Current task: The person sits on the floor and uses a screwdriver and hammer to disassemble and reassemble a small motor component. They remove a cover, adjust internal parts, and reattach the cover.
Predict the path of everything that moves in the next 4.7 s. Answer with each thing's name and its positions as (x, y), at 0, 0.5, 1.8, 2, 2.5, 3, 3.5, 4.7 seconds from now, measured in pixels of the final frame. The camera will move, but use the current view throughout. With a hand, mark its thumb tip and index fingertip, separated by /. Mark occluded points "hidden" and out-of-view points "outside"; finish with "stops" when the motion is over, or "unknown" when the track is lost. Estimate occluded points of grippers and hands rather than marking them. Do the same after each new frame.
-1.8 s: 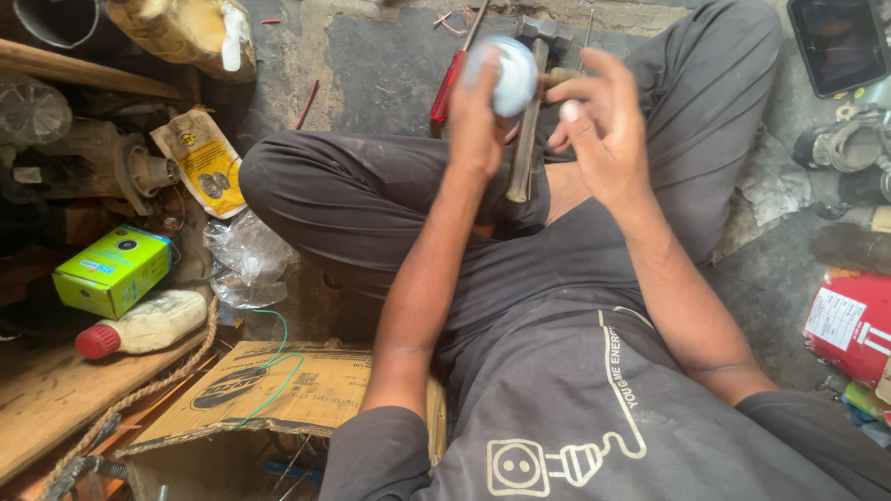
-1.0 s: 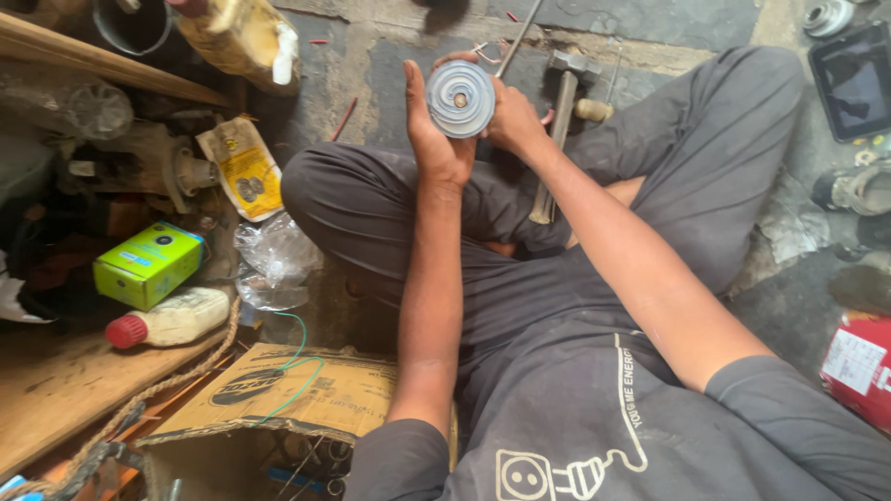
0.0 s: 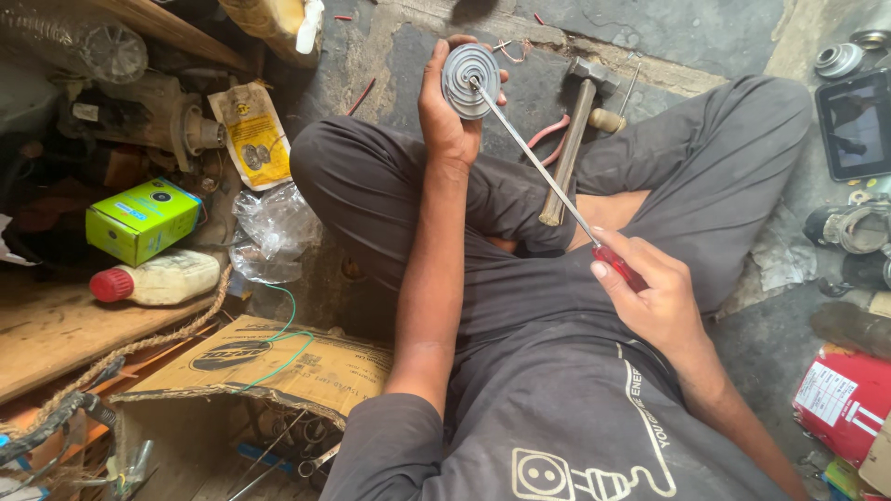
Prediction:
round grey metal motor component: (471, 81) (481, 73) (524, 101) (538, 113) (542, 119) (548, 111) stops
long red-handled screwdriver: (574, 212) (580, 211) (604, 227) (615, 221) (639, 197) (643, 185) (619, 210) (593, 231)
left hand: (434, 45)/(468, 42) (454, 39)/(486, 37) (504, 76)/(534, 72) (521, 92)/(550, 82) (532, 93)/(554, 91) (533, 82)/(561, 91) (530, 83)/(554, 89) (536, 69)/(552, 96)
right hand: (595, 266)/(597, 229) (601, 267)/(602, 232) (624, 280)/(623, 248) (633, 261)/(631, 226) (668, 228)/(652, 198) (676, 215)/(656, 191) (626, 238)/(623, 220) (600, 249)/(581, 264)

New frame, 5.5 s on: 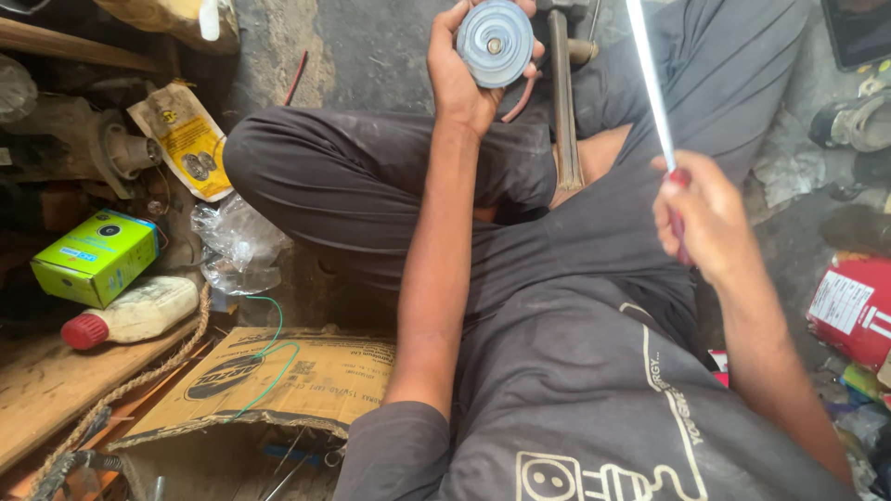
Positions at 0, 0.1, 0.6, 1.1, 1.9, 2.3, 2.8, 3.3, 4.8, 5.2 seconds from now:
round grey metal motor component: (494, 45) (489, 44) (492, 10) (498, 12) (511, 33) (507, 39) (510, 43) (509, 44) (519, 39) (526, 14)
long red-handled screwdriver: (664, 139) (647, 156) (649, 149) (642, 152) (664, 140) (643, 136) (630, 99) (620, 70) (549, 153) (587, 140)
left hand: (457, 8)/(508, 5) (451, 4)/(505, 3) outside outside (515, 40)/(500, 9) (523, 61)/(486, 4) (529, 64)/(493, 11) (528, 64)/(492, 14) (538, 54)/(497, 17) (546, 41)/outside
right hand: (668, 184)/(657, 163) (659, 210)/(646, 176) (658, 219)/(659, 180) (653, 220)/(654, 182) (690, 206)/(709, 176) (674, 182)/(682, 164) (665, 142)/(665, 118) (670, 110)/(660, 88) (550, 208)/(547, 170) (580, 206)/(590, 168)

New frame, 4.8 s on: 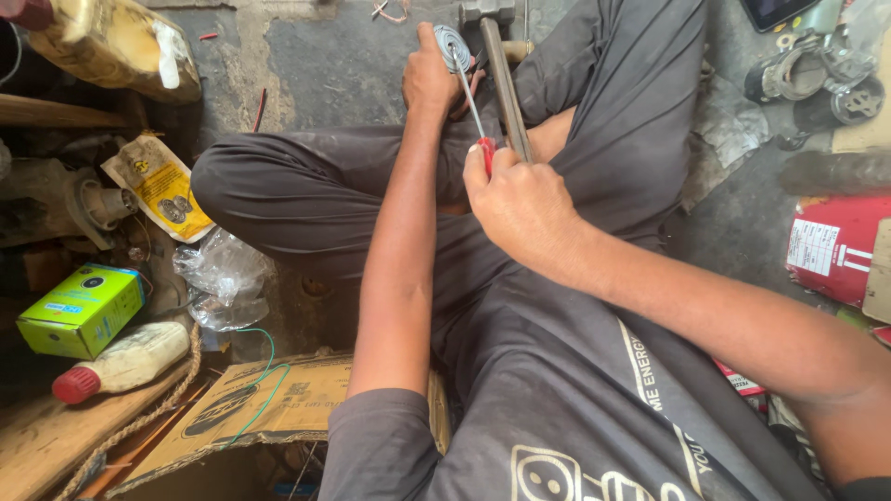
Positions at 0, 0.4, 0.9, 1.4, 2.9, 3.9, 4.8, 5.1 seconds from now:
round grey metal motor component: (452, 50) (452, 26) (438, 41) (439, 71) (436, 50) (389, 3) outside outside
long red-handled screwdriver: (480, 132) (510, 112) (533, 75) (526, 88) (487, 109) (533, 66) outside outside
left hand: (472, 61)/(428, 34) (475, 47)/(426, 10) (463, 52)/(402, 23) (460, 82)/(396, 39) (458, 70)/(406, 39) (418, 22)/outside outside outside
right hand: (491, 183)/(482, 149) (515, 174)/(517, 137) (559, 103)/(534, 70) (544, 105)/(519, 80) (517, 149)/(507, 115) (578, 104)/(557, 97) outside outside

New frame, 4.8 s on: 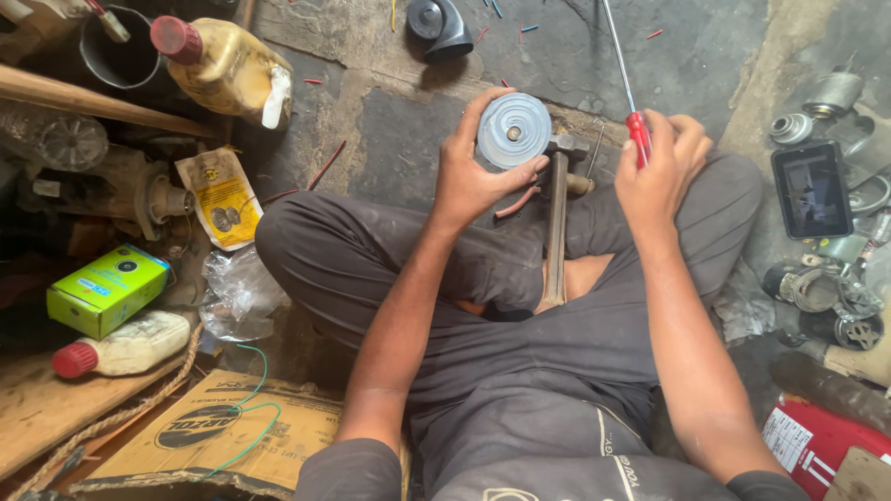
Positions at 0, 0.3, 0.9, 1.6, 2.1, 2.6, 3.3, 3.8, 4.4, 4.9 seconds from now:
round grey metal motor component: (514, 132) (528, 139) (538, 155) (510, 141) (481, 133) (472, 133) (482, 145) (513, 153) stops
left hand: (543, 162)/(505, 90) (553, 169)/(520, 95) (556, 188)/(529, 111) (539, 173)/(501, 103) (480, 141)/(477, 95) (428, 110)/(481, 93) (444, 110)/(492, 110) (520, 164)/(498, 135) (522, 168)/(510, 115) (524, 169)/(516, 120)
right hand: (627, 146)/(646, 112) (567, 195)/(576, 160) (547, 189)/(569, 173) (660, 171)/(684, 146) (710, 175)/(721, 156) (581, 176)/(604, 169) (593, 158)/(604, 155) (597, 164)/(600, 143) (542, 146)/(536, 139) (540, 146)/(534, 139)

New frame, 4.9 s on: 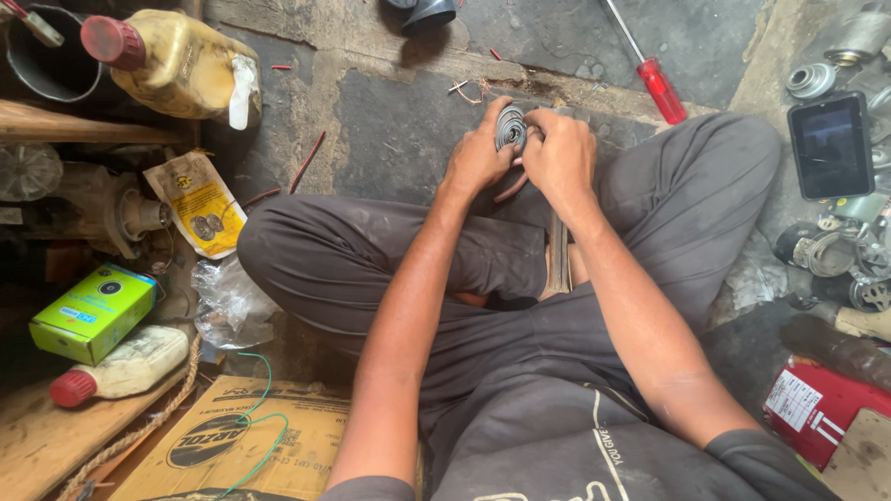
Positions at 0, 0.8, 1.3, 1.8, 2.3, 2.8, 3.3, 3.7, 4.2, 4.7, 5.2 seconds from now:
round grey metal motor component: (510, 129) (507, 126) (495, 113) (490, 114) (496, 113) (501, 113) (500, 112) (499, 115) stops
thin metal tweezers: hidden (508, 143) (512, 117) (504, 93) (505, 90) (511, 102) (516, 114) (517, 110) (504, 91) (495, 92) (503, 89)
left hand: (516, 148)/(504, 95) (508, 150)/(497, 88) (511, 124)/(487, 83) (506, 130)/(486, 92) (499, 124)/(488, 87) (515, 129)/(486, 89) (513, 125)/(489, 87) (516, 125)/(493, 89) (517, 129)/(492, 90) (522, 142)/(486, 90) (526, 144)/(486, 92)
right hand: (532, 125)/(524, 118) (522, 157)/(510, 142) (517, 122)/(508, 105) (514, 107)/(504, 94) (516, 109)/(513, 92) (534, 102)/(537, 84) (520, 123)/(517, 102) (520, 120)/(518, 98) (501, 108)/(509, 86) (504, 98)/(509, 96) (499, 100)/(502, 86)

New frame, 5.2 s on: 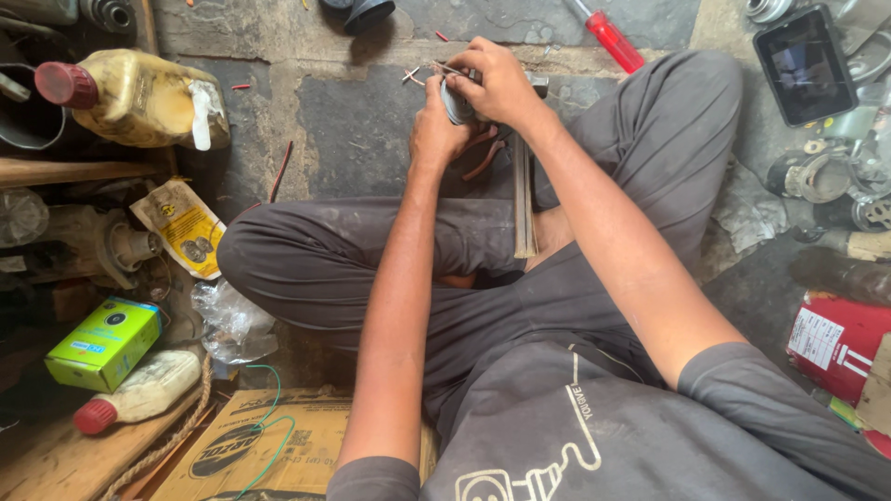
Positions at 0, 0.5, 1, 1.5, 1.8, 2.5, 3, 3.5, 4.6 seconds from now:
right hand: (450, 82)/(451, 68) (452, 73)/(452, 63) (465, 64)/(465, 58) (453, 76)/(452, 65) (457, 74)/(458, 64) (451, 80)/(458, 68) (457, 68)/(458, 58) (464, 35)/(476, 47) (464, 77)/(472, 68)

